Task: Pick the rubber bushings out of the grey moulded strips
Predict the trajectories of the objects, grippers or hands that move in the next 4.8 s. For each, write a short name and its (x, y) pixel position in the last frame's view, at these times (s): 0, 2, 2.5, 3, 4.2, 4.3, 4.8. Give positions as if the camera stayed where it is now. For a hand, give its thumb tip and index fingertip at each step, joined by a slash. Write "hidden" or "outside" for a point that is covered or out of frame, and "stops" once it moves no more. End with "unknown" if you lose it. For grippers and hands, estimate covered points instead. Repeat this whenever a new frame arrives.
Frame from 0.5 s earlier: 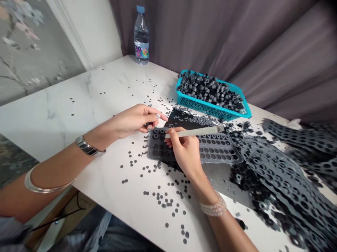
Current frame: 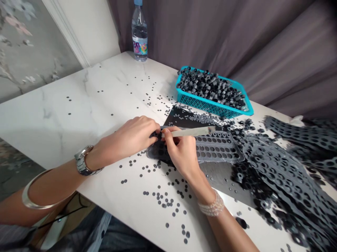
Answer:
pale flat picking tool: (189, 132) (225, 124) (215, 171) (321, 163) (254, 145) (252, 145) (246, 140)
grey perforated moulded strip: (197, 147) (194, 147) (169, 144) (167, 148) (166, 146) (166, 146) (166, 142)
left hand: (157, 137)/(159, 138) (150, 126)/(150, 125) (131, 123)/(132, 122) (209, 42)/(207, 64) (210, 142)/(211, 142) (210, 143)/(211, 143) (211, 140)/(211, 145)
right hand: (165, 129)/(160, 137) (196, 119)/(186, 125) (189, 167)/(178, 168) (273, 139)/(253, 139) (230, 138)/(220, 145) (228, 139)/(219, 145) (226, 138)/(217, 144)

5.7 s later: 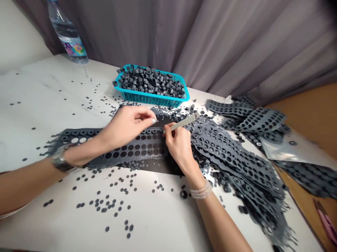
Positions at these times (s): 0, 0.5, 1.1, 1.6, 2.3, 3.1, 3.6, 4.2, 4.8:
pale flat picking tool: (182, 123) (191, 128) (225, 128) (184, 123) (179, 122) (178, 125) (174, 125) (175, 125) (171, 126)
left hand: (155, 121)/(156, 122) (149, 125)/(153, 123) (177, 135)/(182, 131) (154, 132)/(159, 130) (153, 119)/(155, 122) (151, 127)/(152, 128) (151, 127)/(150, 132) (147, 122)/(149, 124) (146, 127)/(145, 131)
right hand: (167, 125)/(162, 133) (170, 121)/(166, 125) (199, 114)/(192, 115) (164, 123)/(161, 132) (162, 124)/(159, 133) (158, 124)/(156, 132) (158, 126)/(155, 134) (156, 124)/(153, 132) (154, 127)/(151, 135)

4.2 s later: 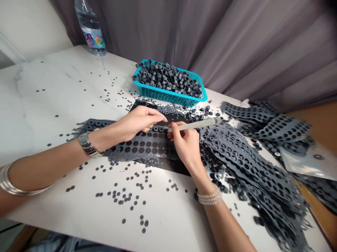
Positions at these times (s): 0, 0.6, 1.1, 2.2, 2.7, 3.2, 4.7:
pale flat picking tool: (193, 125) (188, 125) (211, 129) (208, 120) (187, 124) (185, 121) (187, 124)
grey perforated moulded strip: (134, 145) (135, 144) (138, 144) (138, 144) (138, 146) (140, 142) (145, 146)
handful of black rubber bushings: hidden hidden (148, 121) (140, 124) (139, 118) (138, 111) hidden
left hand: (165, 119)/(166, 122) (163, 124)/(162, 129) (153, 115)/(155, 116) (152, 119)/(158, 114) (159, 130)/(162, 129) (156, 117)/(156, 118) (158, 129)/(161, 127)
right hand: (173, 122)/(168, 130) (170, 125)/(166, 133) (185, 120)/(179, 125) (182, 114)/(176, 121) (167, 121)/(163, 130) stops

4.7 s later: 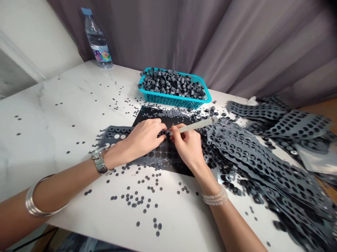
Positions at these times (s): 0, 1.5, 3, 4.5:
pale flat picking tool: (193, 126) (190, 125) (190, 124) (185, 124)
left hand: (164, 133)/(167, 130) (162, 124)/(165, 126) (154, 115)/(158, 116) (158, 133)/(161, 131)
right hand: (174, 126)/(170, 133) (171, 124)/(167, 132) (169, 123)/(165, 131) (167, 125)/(163, 132)

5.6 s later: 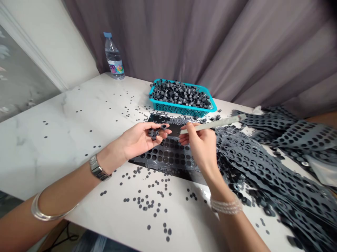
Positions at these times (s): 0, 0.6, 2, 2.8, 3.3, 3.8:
pale flat picking tool: (212, 125) (202, 133) (203, 131) (194, 130) (189, 130) (186, 129)
left hand: (160, 126)/(163, 125) (165, 131)/(171, 132) (160, 123)/(158, 123) (161, 127)/(164, 123) (162, 124)/(161, 131) (163, 129)/(164, 131)
right hand: (188, 122)/(181, 131) (183, 129)/(178, 137) (183, 127)/(177, 135) (175, 127)/(170, 135) (171, 130)/(167, 137) (170, 130)/(166, 137)

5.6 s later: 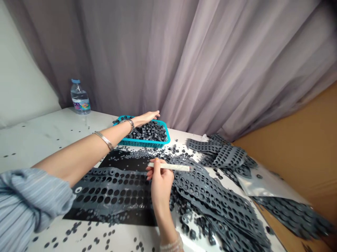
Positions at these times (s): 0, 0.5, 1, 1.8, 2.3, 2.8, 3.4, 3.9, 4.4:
pale flat picking tool: (170, 167) (157, 167) (139, 163) (134, 163) (142, 161) (135, 163) (129, 162) (127, 163) (130, 163)
grey perforated moulded strip: (119, 189) (117, 193) (108, 198) (100, 196) (100, 196) (100, 196) (102, 198) (107, 195) (109, 193)
small black rubber bushing: hidden hidden hidden hidden (103, 158) (97, 168) hidden hidden hidden
left hand: (159, 112)/(161, 115) (111, 167)/(118, 160) (106, 174)/(114, 169) (102, 162)/(104, 164) (98, 158)/(108, 160) (101, 168)/(108, 167) (107, 171)/(109, 175) (108, 172)/(108, 178) (107, 173)/(110, 174)
right hand: (157, 157)/(150, 163) (141, 160)/(137, 166) (124, 162)/(123, 169) (119, 167)/(117, 174) (124, 158)/(124, 164) (117, 164)/(115, 171) (114, 166)/(112, 174) (112, 166)/(109, 176) (115, 165)/(112, 174)

